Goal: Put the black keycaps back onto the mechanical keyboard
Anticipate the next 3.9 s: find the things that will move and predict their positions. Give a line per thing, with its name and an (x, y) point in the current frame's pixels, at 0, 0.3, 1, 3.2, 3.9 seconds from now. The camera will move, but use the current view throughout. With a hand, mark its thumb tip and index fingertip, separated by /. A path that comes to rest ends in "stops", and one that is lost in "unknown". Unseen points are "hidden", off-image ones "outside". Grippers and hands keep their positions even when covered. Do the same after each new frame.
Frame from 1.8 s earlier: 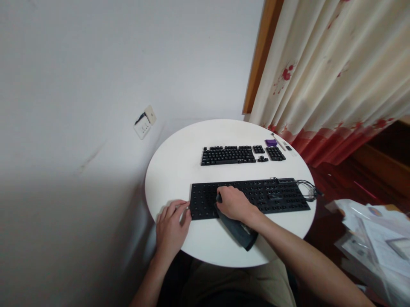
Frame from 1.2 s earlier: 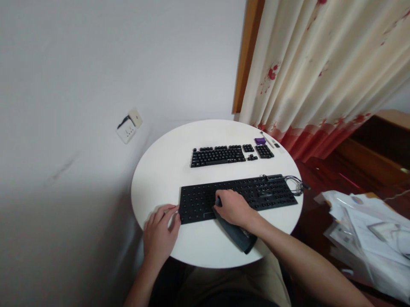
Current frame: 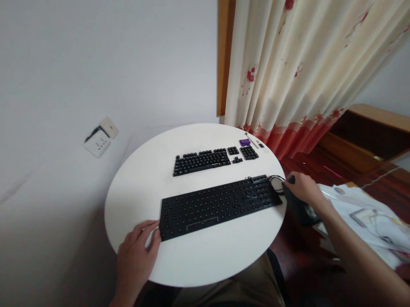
dark gray handheld vacuum: (300, 207) (282, 206) (275, 216) (240, 135) (240, 135)
left hand: (156, 232)/(159, 224) (156, 231)/(159, 224) (163, 227)/(161, 217) unknown
right hand: (284, 182)/(287, 182) (268, 183)/(271, 183) (262, 188)/(263, 186) (243, 121)/(246, 122) (275, 182)/(273, 178)

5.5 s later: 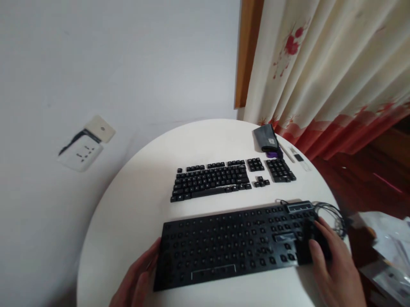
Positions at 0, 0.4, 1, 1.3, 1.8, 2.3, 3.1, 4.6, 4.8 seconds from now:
black mechanical keyboard: (240, 241) (240, 228) (243, 237) (244, 240) (241, 236) (241, 237) (257, 233) stops
small black keycap: hidden hidden (201, 222) hidden hidden hidden hidden (161, 211) (155, 251)
small black keycap: hidden hidden (214, 213) hidden hidden hidden hidden (179, 252) (180, 256)
right hand: (313, 247)/(315, 223) (311, 238)/(313, 214) (308, 239)/(310, 217) (307, 239)/(309, 218) (306, 236)/(309, 217) (305, 237)/(308, 217) (182, 214)/(183, 212) (181, 256)/(179, 255) (182, 259)/(182, 259)

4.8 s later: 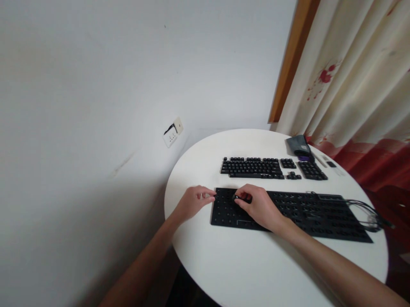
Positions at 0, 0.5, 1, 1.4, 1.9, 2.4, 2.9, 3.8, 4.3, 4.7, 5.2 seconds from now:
small black keycap: (215, 196) (216, 216) (216, 219) (217, 219) (217, 221) (217, 221) (216, 222) (215, 219) stops
small black keycap: (235, 197) (233, 204) (233, 204) (233, 205) (225, 214) (223, 217) stops
left hand: (214, 196)/(215, 194) (215, 218)/(218, 215) (216, 218)/(220, 217) (217, 221)/(222, 221) (215, 221)/(221, 217) (215, 222)/(221, 217) (216, 221)/(221, 218) (206, 221)/(219, 221) (209, 207)/(220, 205) (233, 172)/(235, 172) (233, 177)/(234, 174)
right hand: (237, 199)/(236, 199) (233, 208)/(234, 208) (233, 209)/(234, 209) (233, 209)/(235, 210) (226, 217)/(224, 219) (225, 219)/(222, 221) (225, 222)/(225, 228) (234, 219)/(223, 223) (242, 203)/(232, 204) (263, 174)/(258, 172) (255, 179)/(250, 176)

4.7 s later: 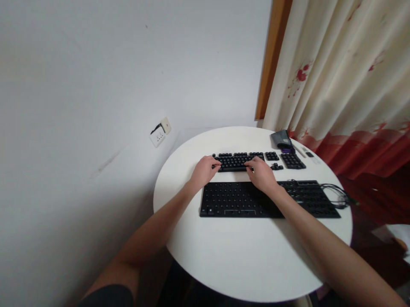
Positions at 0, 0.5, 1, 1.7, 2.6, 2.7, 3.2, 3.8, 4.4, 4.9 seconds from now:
small black keycap: (221, 171) (221, 170) (221, 172) (221, 174) (219, 208) (220, 209) (221, 211) (221, 211) hidden hidden
black spacebar keycap: (234, 170) (231, 169) (232, 170) (235, 171) (235, 174) (234, 174) (234, 175) (234, 176) (239, 196) (240, 207)
left hand: (220, 167)/(223, 166) (221, 172)/(223, 170) (221, 173)/(223, 173) (220, 175)/(222, 174) (217, 209)/(219, 207) (218, 210)/(220, 209) (221, 211)/(222, 213) (219, 211)/(221, 212) (234, 195)/(236, 195) (234, 203)/(235, 204)
right hand: (248, 167)/(244, 165) (241, 173)/(237, 170) (239, 175)/(235, 173) (239, 174)/(238, 173) (239, 177)/(237, 176) (239, 177)/(237, 176) (238, 178)/(236, 177) (239, 180)/(236, 180) (244, 199)/(239, 197) (249, 214)/(242, 207)

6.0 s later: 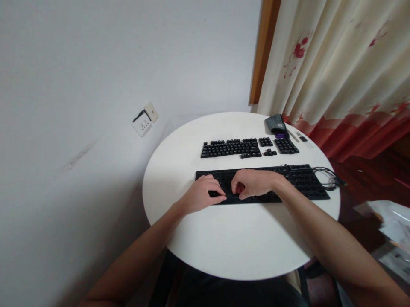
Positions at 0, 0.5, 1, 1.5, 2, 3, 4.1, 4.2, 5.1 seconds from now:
black mechanical keyboard: (261, 196) (261, 196) (261, 196) (261, 196) (261, 196) (261, 196) (261, 185) (256, 186) (226, 187)
black spacebar keycap: (233, 199) (232, 199) (233, 199) (234, 199) (234, 198) (235, 199) (203, 202) stops
left hand: (226, 199)/(226, 198) (227, 200)/(225, 201) (226, 202)/(228, 202) (226, 198)/(227, 198) (223, 189)/(225, 187) (225, 195)/(232, 182) (228, 207)/(237, 174) (224, 208)/(233, 175) (229, 153)/(233, 147)
right hand: (243, 198)/(236, 197) (241, 200)/(238, 197) (241, 201)/(240, 192) (240, 199)/(242, 191) (244, 186)/(245, 182) (246, 200)/(244, 188) (250, 170)/(255, 175) (246, 171)/(251, 175) (249, 150)/(249, 152)

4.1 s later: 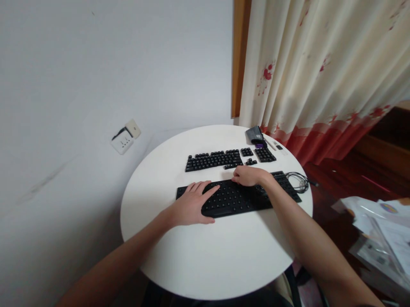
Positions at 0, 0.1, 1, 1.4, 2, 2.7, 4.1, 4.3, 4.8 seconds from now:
black mechanical keyboard: (240, 196) (235, 197) (207, 200) stops
small black keycap: hidden hidden (227, 167) (227, 166) (227, 171) (224, 168) (208, 216) stops
small black keycap: hidden hidden (233, 166) (234, 165) (231, 170) (230, 173) (215, 200) (213, 208) (213, 213)
left hand: (213, 221)/(220, 187) (209, 223)/(216, 188) (211, 166)/(215, 160) (226, 167)/(227, 165) (227, 171)/(227, 172) (223, 169)/(224, 169) (209, 218)/(211, 219) stops
right hand: (233, 181)/(238, 185) (229, 182)/(234, 186) (231, 162)/(231, 164) (235, 165)/(233, 162) (233, 170)/(232, 171) (232, 173)/(233, 174) (217, 202)/(213, 200) (218, 210)/(213, 211) (217, 213)/(214, 215)

